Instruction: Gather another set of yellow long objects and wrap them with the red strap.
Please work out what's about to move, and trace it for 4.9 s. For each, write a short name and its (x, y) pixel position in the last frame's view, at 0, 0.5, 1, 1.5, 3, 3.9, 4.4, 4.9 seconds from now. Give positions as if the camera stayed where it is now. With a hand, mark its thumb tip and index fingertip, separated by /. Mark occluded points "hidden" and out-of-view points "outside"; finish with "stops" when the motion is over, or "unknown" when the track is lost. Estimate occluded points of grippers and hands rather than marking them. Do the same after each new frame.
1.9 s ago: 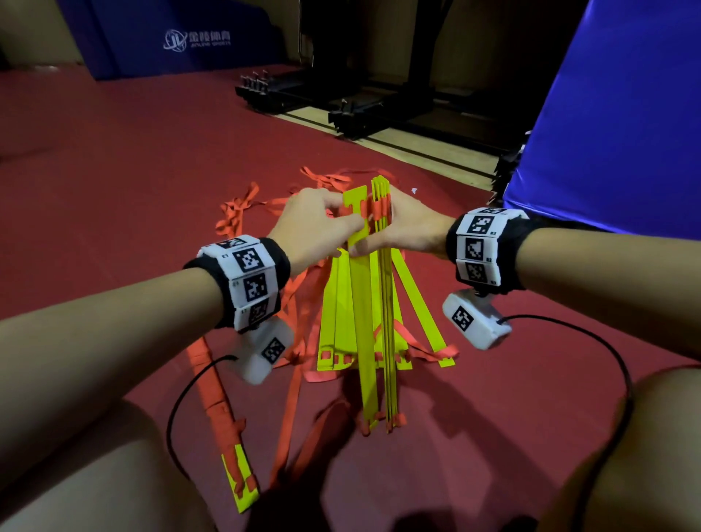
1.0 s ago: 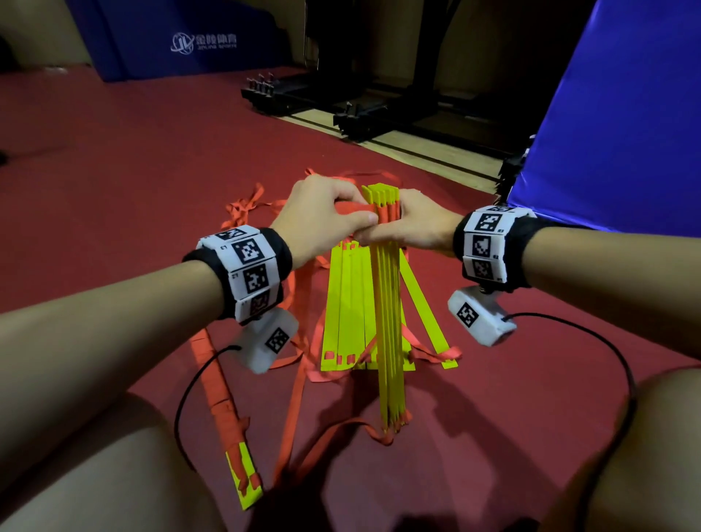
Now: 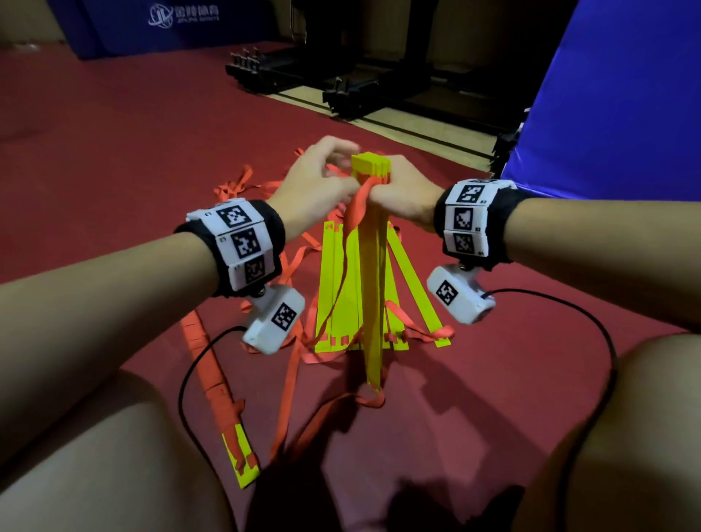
bundle of yellow slats: (372, 269) (355, 249) (359, 252) (344, 235) (314, 201) (291, 158) (294, 145) (279, 136)
red strap: (356, 208) (346, 193) (337, 154) (335, 129) (218, 88) (229, 18) (261, 81) (230, 72)
left hand: (358, 190)/(358, 159) (336, 158)/(326, 142) (390, 218)/(344, 248) (360, 169)/(343, 191) (367, 193)/(322, 202) (334, 204)/(281, 116) (325, 193)/(288, 106) (320, 186)/(276, 100)
right hand: (351, 202)/(354, 195) (349, 252)/(349, 246) (361, 227)/(352, 228) (334, 213)/(332, 212) (330, 241)/(331, 260) (368, 298)/(357, 294) (357, 274)/(356, 288) (324, 279)/(339, 282)

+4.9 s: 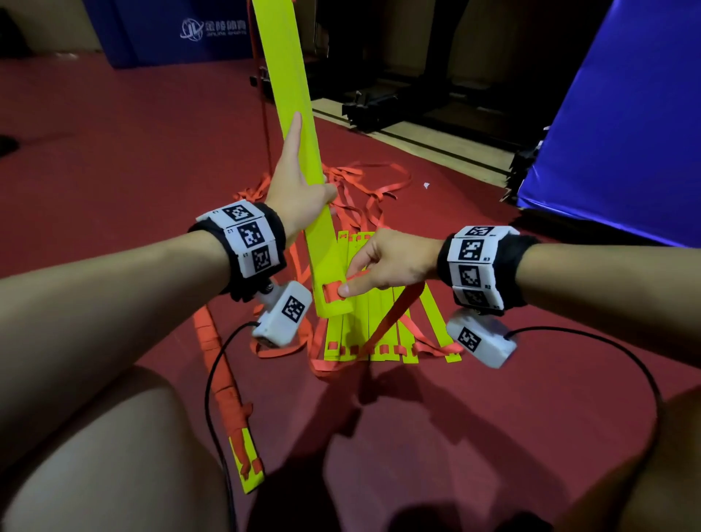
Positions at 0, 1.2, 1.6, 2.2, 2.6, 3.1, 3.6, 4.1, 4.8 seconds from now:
bundle of yellow slats: (302, 148) (390, 226) (372, 266) (337, 289) (345, 291) (343, 293) (345, 292) (352, 288) (345, 282)
red strap: (261, 88) (390, 94) (387, 182) (347, 219) (353, 241) (359, 236) (366, 243) (382, 242) (380, 241)
left hand: (339, 197)/(302, 114) (397, 235)/(359, 224) (395, 217)/(374, 167) (357, 249)/(360, 218) (367, 210)/(374, 202) (362, 207)/(373, 208) (362, 202)/(369, 182) (379, 208)/(383, 183) (355, 174)/(369, 158)
right hand: (340, 288)/(354, 292) (374, 212)/(379, 222) (356, 269)/(358, 275) (348, 181)/(365, 223) (368, 210)/(372, 215) (375, 182)/(372, 210) (381, 178)/(373, 175) (387, 160)/(389, 151) (370, 169)/(370, 170)

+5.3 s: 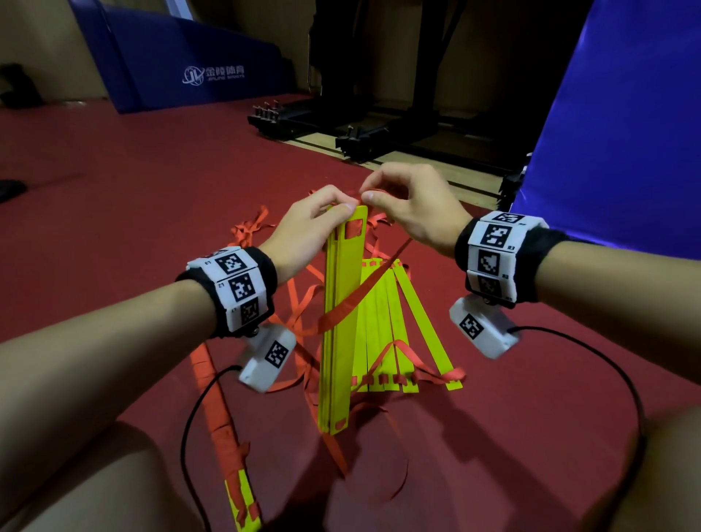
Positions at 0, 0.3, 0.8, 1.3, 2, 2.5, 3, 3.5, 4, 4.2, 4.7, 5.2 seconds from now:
bundle of yellow slats: (342, 318) (342, 319) (335, 323) (338, 321) (335, 320) (342, 319) (358, 308) (357, 306) (340, 263) (338, 278) (349, 288) (356, 298)
red strap: (372, 280) (368, 280) (366, 280) (365, 290) (357, 287) (355, 292) (361, 291) (366, 293) (344, 253) (340, 257) (335, 250) (340, 249)
left hand: (352, 207)/(361, 212) (356, 207)/(358, 219) (338, 203)/(352, 199) (341, 214)/(354, 191) (343, 219)/(350, 196) (350, 252)/(367, 203) (343, 235)/(335, 177) (362, 251)/(335, 176) (324, 203)/(263, 154) (307, 201)/(248, 174) (314, 199)/(236, 153) (332, 228)/(298, 165)
right hand: (362, 196)/(361, 196) (356, 196)/(353, 191) (354, 192)/(340, 202) (344, 221)/(358, 202) (334, 257)/(351, 248) (333, 290)/(350, 284) (346, 267)/(349, 276) (347, 271)/(355, 273) (326, 236)/(337, 257) (327, 250)/(334, 272) (336, 264)/(350, 277) (328, 246)/(342, 257)

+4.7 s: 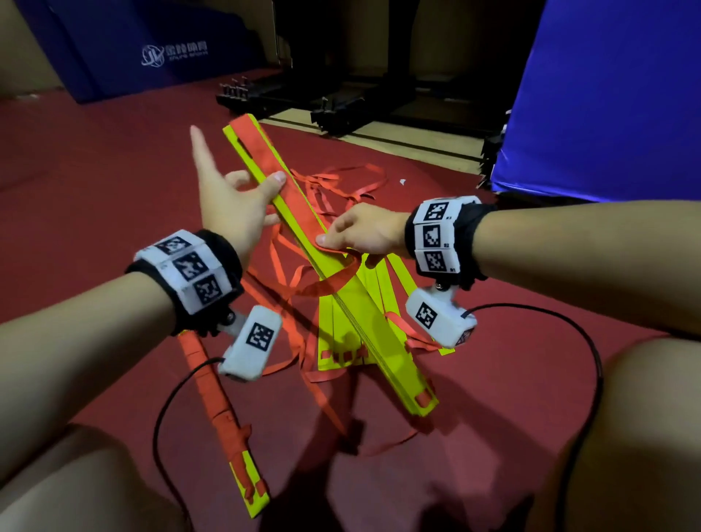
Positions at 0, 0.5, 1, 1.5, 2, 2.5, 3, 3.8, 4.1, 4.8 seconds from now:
bundle of yellow slats: (330, 263) (338, 272) (293, 248) (225, 217) (283, 196) (257, 197) (281, 218) (291, 229) (277, 230) (208, 194)
red strap: (312, 225) (317, 223) (289, 211) (260, 233) (294, 192) (277, 211) (287, 218) (296, 223) (289, 229) (251, 218)
left hand: (283, 172)/(194, 129) (307, 203)/(264, 138) (273, 191)/(228, 119) (212, 173)/(143, 98) (275, 160)/(225, 72) (254, 166)/(202, 75) (261, 166)/(208, 92) (294, 219)/(254, 161) (283, 221)/(237, 162) (226, 190)/(157, 136)
right hand: (314, 239)/(331, 252) (304, 221)/(320, 232) (305, 221)/(300, 218) (328, 297)/(368, 338) (305, 217)/(311, 224) (316, 261)/(322, 260) (318, 281)/(351, 287) (303, 265)/(307, 275) (322, 255)/(320, 264) (351, 320)/(370, 337)

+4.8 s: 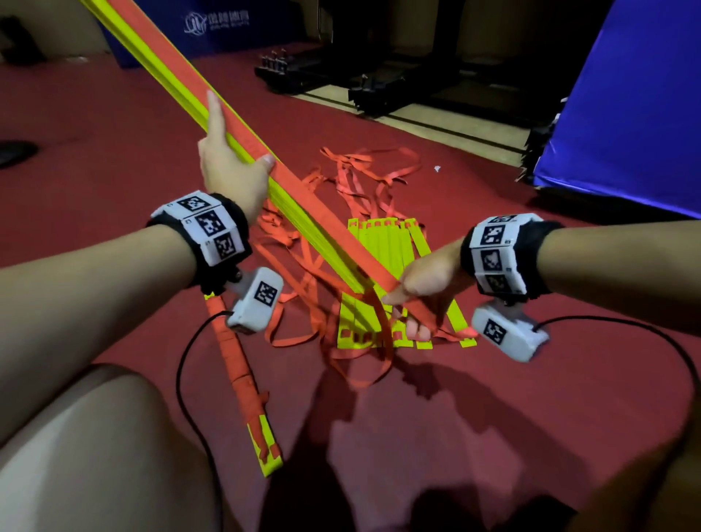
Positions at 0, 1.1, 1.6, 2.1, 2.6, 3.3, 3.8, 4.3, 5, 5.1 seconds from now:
bundle of yellow slats: (250, 159) (278, 171) (280, 164) (305, 168) (296, 166) (266, 186) (254, 183) (250, 194) (275, 251) (298, 274)
red strap: (290, 186) (305, 185) (308, 180) (327, 179) (314, 175) (297, 207) (296, 206) (290, 214) (324, 235) (352, 243)
left hand: (268, 157)/(206, 96) (302, 172)/(242, 107) (306, 158)/(242, 82) (317, 165)/(274, 86) (311, 168)/(253, 97) (298, 186)/(231, 123) (292, 184)/(265, 147) (279, 182)/(247, 153) (309, 224)/(276, 211) (343, 264)/(337, 218)
right hand: (379, 300)/(398, 319) (354, 220)/(383, 243) (372, 243)/(392, 257) (369, 277)/(389, 263) (347, 223)/(359, 267) (370, 254)/(390, 272) (373, 256)/(410, 264) (376, 256)/(401, 261) (378, 225)/(393, 223) (376, 236)/(392, 232)

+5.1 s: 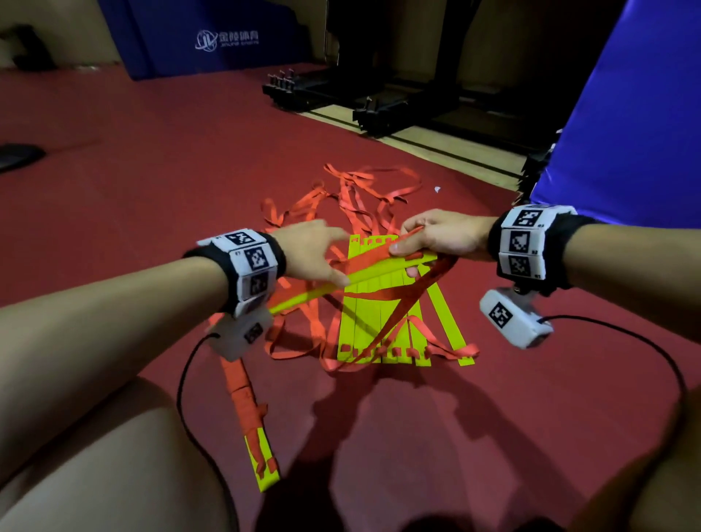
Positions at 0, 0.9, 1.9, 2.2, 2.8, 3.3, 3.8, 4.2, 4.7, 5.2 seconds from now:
bundle of yellow slats: (309, 289) (334, 327) (356, 345) (360, 354) (342, 338) (341, 332) (334, 334) stops
red strap: (361, 260) (340, 316) (369, 316) (376, 322) (406, 218) (382, 226) (367, 226) (364, 223) (367, 221) (373, 225)
left hand: (351, 280)/(345, 235) (384, 300)/(375, 290) (417, 258)/(416, 292) (427, 272)/(413, 288) (401, 239)/(386, 259) (387, 229)/(378, 267) (367, 242)/(368, 260) (359, 238)/(360, 253) (369, 238)/(366, 256) (384, 239)/(363, 257)
right hand: (385, 254)/(400, 251) (398, 271)/(409, 284) (415, 242)/(413, 250) (422, 240)/(404, 235) (434, 212)/(439, 200) (385, 225)/(394, 233) (373, 219)/(378, 219) (378, 223)/(383, 221) (383, 211)/(384, 206) (389, 213)/(384, 208)

